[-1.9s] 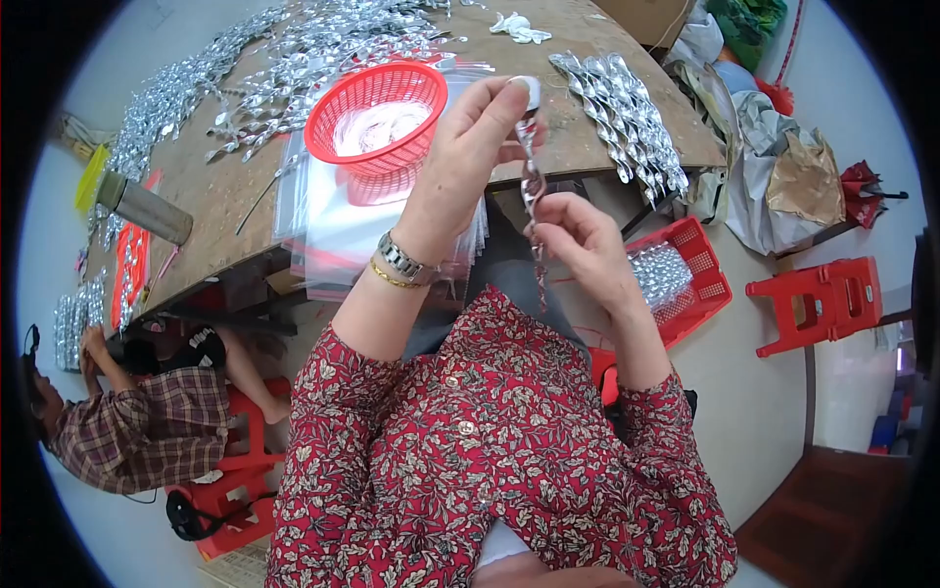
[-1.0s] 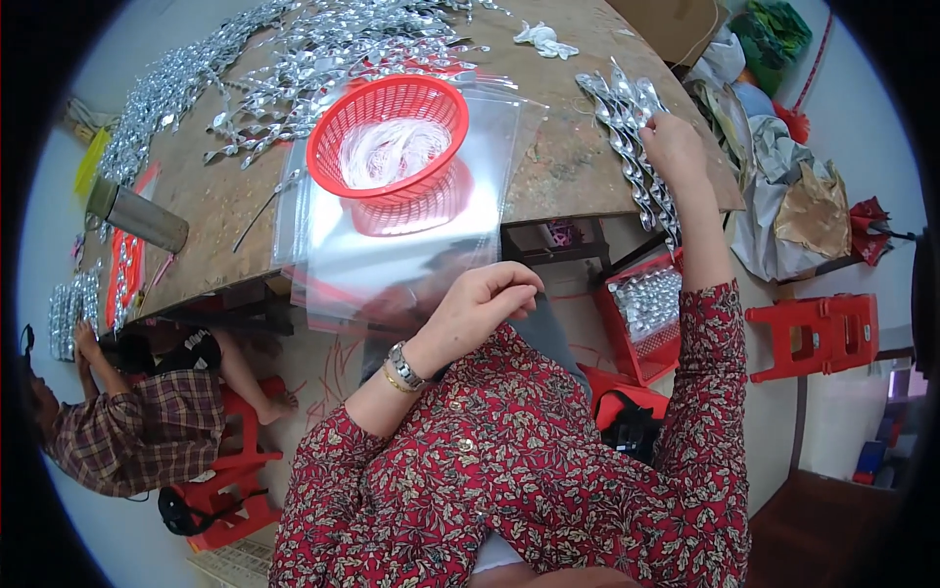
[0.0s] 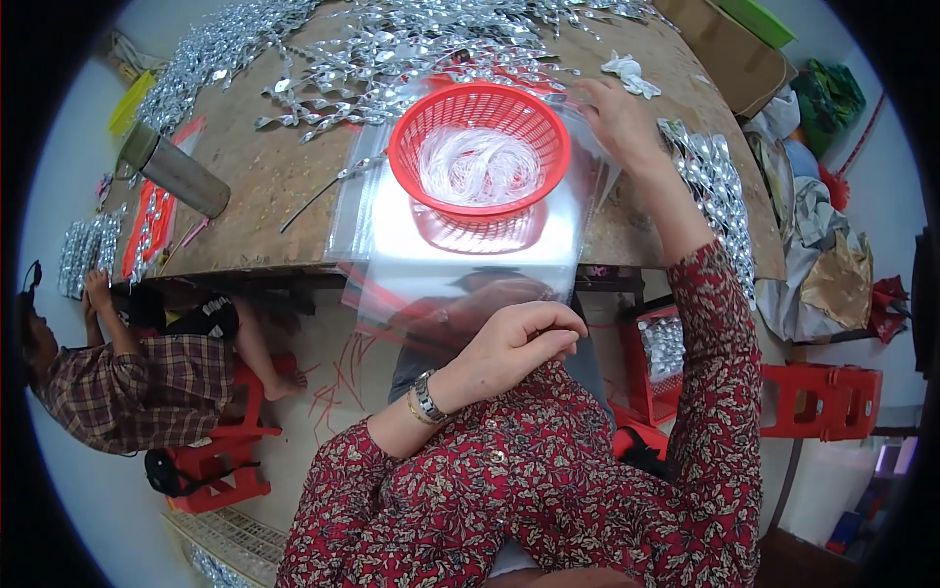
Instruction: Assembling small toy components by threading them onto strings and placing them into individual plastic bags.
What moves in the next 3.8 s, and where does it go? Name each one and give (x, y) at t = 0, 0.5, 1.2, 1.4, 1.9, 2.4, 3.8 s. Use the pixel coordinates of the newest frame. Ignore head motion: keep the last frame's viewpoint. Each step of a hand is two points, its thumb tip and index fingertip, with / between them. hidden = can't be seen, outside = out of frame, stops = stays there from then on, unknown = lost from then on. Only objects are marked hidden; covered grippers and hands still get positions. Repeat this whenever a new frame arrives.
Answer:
silver twisted spiral rod: hidden (480, 77) (376, 198) (342, 337) (451, 250) (414, 242) (437, 299)
left hand: (570, 336)/(581, 335) (550, 327)/(562, 322) (492, 345)/(516, 310) (488, 311)/(483, 251) (451, 268)/(449, 263) (420, 244)/(428, 258) (439, 202)/(464, 199)
right hand: (584, 106)/(581, 85) (561, 91)/(559, 86) (561, 166)/(552, 153) (541, 255)/(536, 244) (516, 148)/(514, 141) (480, 150)/(483, 138) (511, 208)/(517, 204)

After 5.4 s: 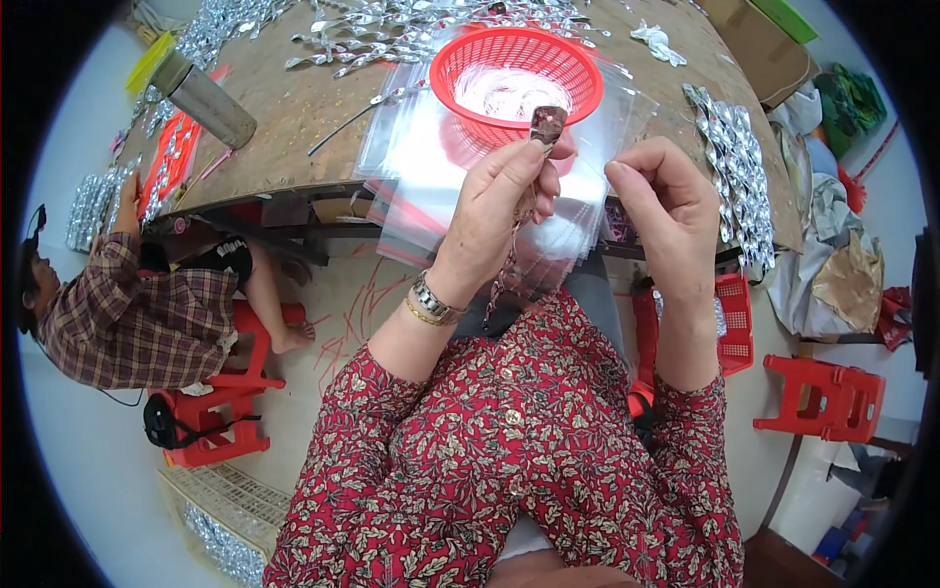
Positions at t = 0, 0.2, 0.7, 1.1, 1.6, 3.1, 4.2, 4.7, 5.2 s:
silver twisted spiral rod: (521, 218) (526, 222) (528, 231) (531, 235) (536, 242) (549, 265) (562, 272) (576, 279) (565, 266)
thin white string: (590, 159) (587, 154) (585, 154) (589, 153) (600, 162) (630, 200) (620, 204) stops
left hand: (532, 145)/(566, 153) (537, 151)/(571, 160) (548, 158)/(577, 165) (559, 169)/(582, 175) (564, 185)/(589, 177) (581, 207)/(602, 208) (591, 227)/(609, 223) (612, 233)/(627, 224) (595, 210)/(608, 188)
right hand: (614, 173)/(613, 176) (609, 168)/(610, 174) (601, 166)/(603, 168) (603, 164)/(604, 170) (613, 173)/(615, 181) (651, 210)/(652, 217) (638, 210)/(640, 212) (651, 203)/(645, 197) (636, 205)/(633, 201)

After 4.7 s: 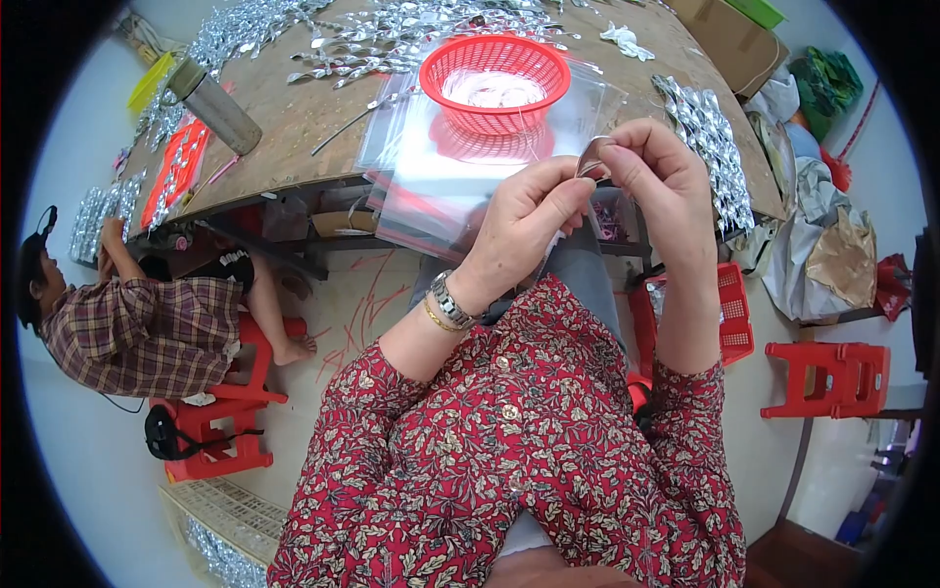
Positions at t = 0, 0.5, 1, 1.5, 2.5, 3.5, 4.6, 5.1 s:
silver twisted spiral rod: (555, 229) (545, 223) (543, 229) (537, 227) (512, 231) (514, 224) stops
thin white string: (590, 153) (589, 160) (574, 190) (561, 174) (591, 181) (558, 150) (580, 142) (563, 147)
left hand: (582, 185)/(597, 180) (566, 169)/(577, 152) (558, 179)/(565, 182) (530, 155)/(532, 163) (451, 68)/(475, 87) (529, 114)/(537, 99) (545, 139)/(557, 142) (536, 133)/(553, 135)
right hand: (612, 152)/(607, 150) (602, 162)/(600, 159) (586, 193)/(585, 191) (589, 196)/(582, 178) (660, 182)/(658, 162) (574, 146)/(565, 112) (621, 114)/(609, 121) (575, 158)/(568, 162)

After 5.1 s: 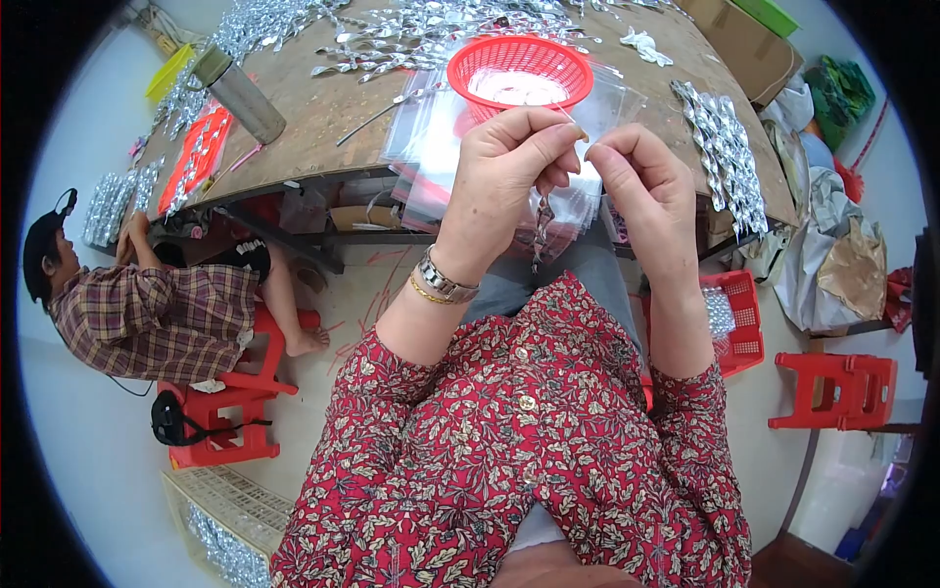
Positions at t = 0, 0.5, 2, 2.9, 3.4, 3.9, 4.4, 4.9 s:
silver twisted spiral rod: (543, 215) (544, 214) (543, 218) (541, 218) (537, 216) (541, 226) (537, 234) (541, 212)
thin white string: (589, 143) (573, 148) (575, 156) (571, 160) (589, 135) (618, 131) (623, 128) (625, 97)
right hand: (600, 153)/(593, 157) (587, 168)/(587, 174) (587, 179)/(590, 185) (582, 187)/(584, 192) (628, 147)/(617, 136) (636, 105)/(633, 120) (640, 108)/(645, 117) (664, 83)/(651, 95)

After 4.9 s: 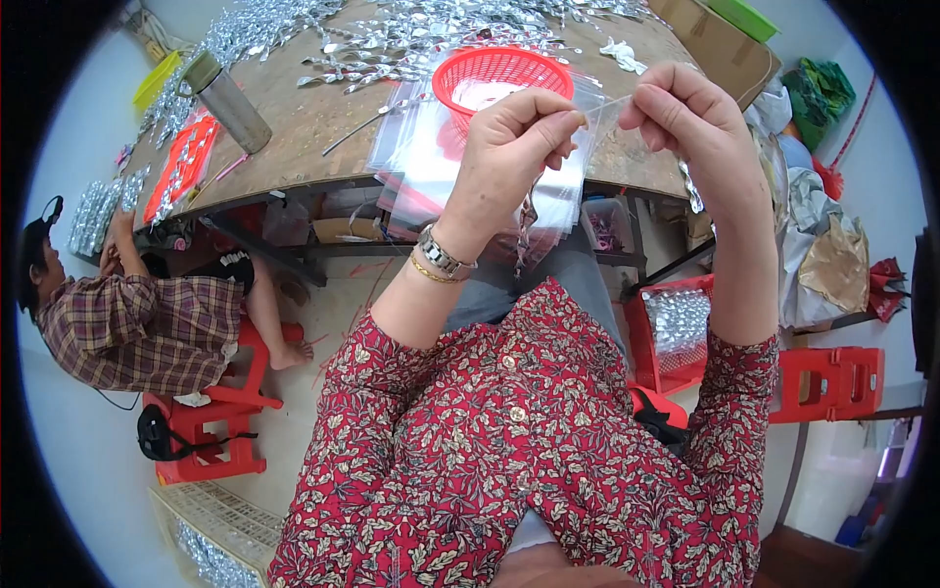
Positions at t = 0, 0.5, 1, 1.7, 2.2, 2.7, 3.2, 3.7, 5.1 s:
silver twisted spiral rod: (526, 216) (532, 213) (525, 217) (525, 224) (525, 227) (528, 237) (528, 239) (528, 238) (534, 247)
thin white string: (605, 104) (600, 94) (586, 110) (579, 128) (590, 143) stops
left hand: (575, 120)/(583, 121) (566, 109)/(572, 106) (566, 117)/(576, 116) (574, 128)/(581, 140) (569, 133)/(579, 143) (584, 151)/(595, 160) (590, 156)/(599, 166) (582, 152)/(590, 160) (580, 150)/(588, 157)
right hand: (642, 90)/(630, 102) (634, 105)/(621, 111) (607, 141)/(614, 138) (602, 170)/(607, 162) (614, 148)/(615, 146) (612, 143)/(610, 140) (607, 140)/(602, 136) (619, 142)/(606, 138) (612, 156)/(610, 147)

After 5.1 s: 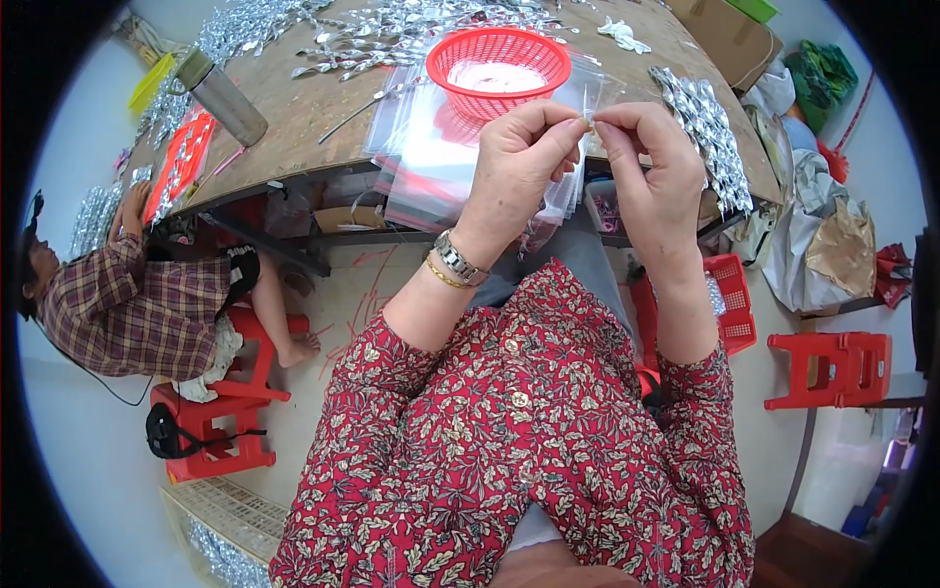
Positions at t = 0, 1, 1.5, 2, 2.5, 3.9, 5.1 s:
silver twisted spiral rod: (533, 223) (535, 230) (538, 233) (541, 226) (543, 223) (566, 219) (563, 213)
thin white string: (589, 119) (586, 123) (587, 123) (589, 122) (596, 129) (644, 133) (638, 118)
left hand: (578, 122)/(586, 130) (574, 128)/(589, 138) (577, 132)/(589, 137) (575, 128)/(593, 137) (580, 131)/(595, 138) (628, 133)/(642, 144) (619, 130)/(630, 138)
right hand: (611, 127)/(609, 118) (604, 133)/(605, 128) (604, 135)/(605, 132) (605, 133)/(607, 129) (621, 124)/(614, 122) (679, 73)/(672, 74) (660, 70)/(656, 73)

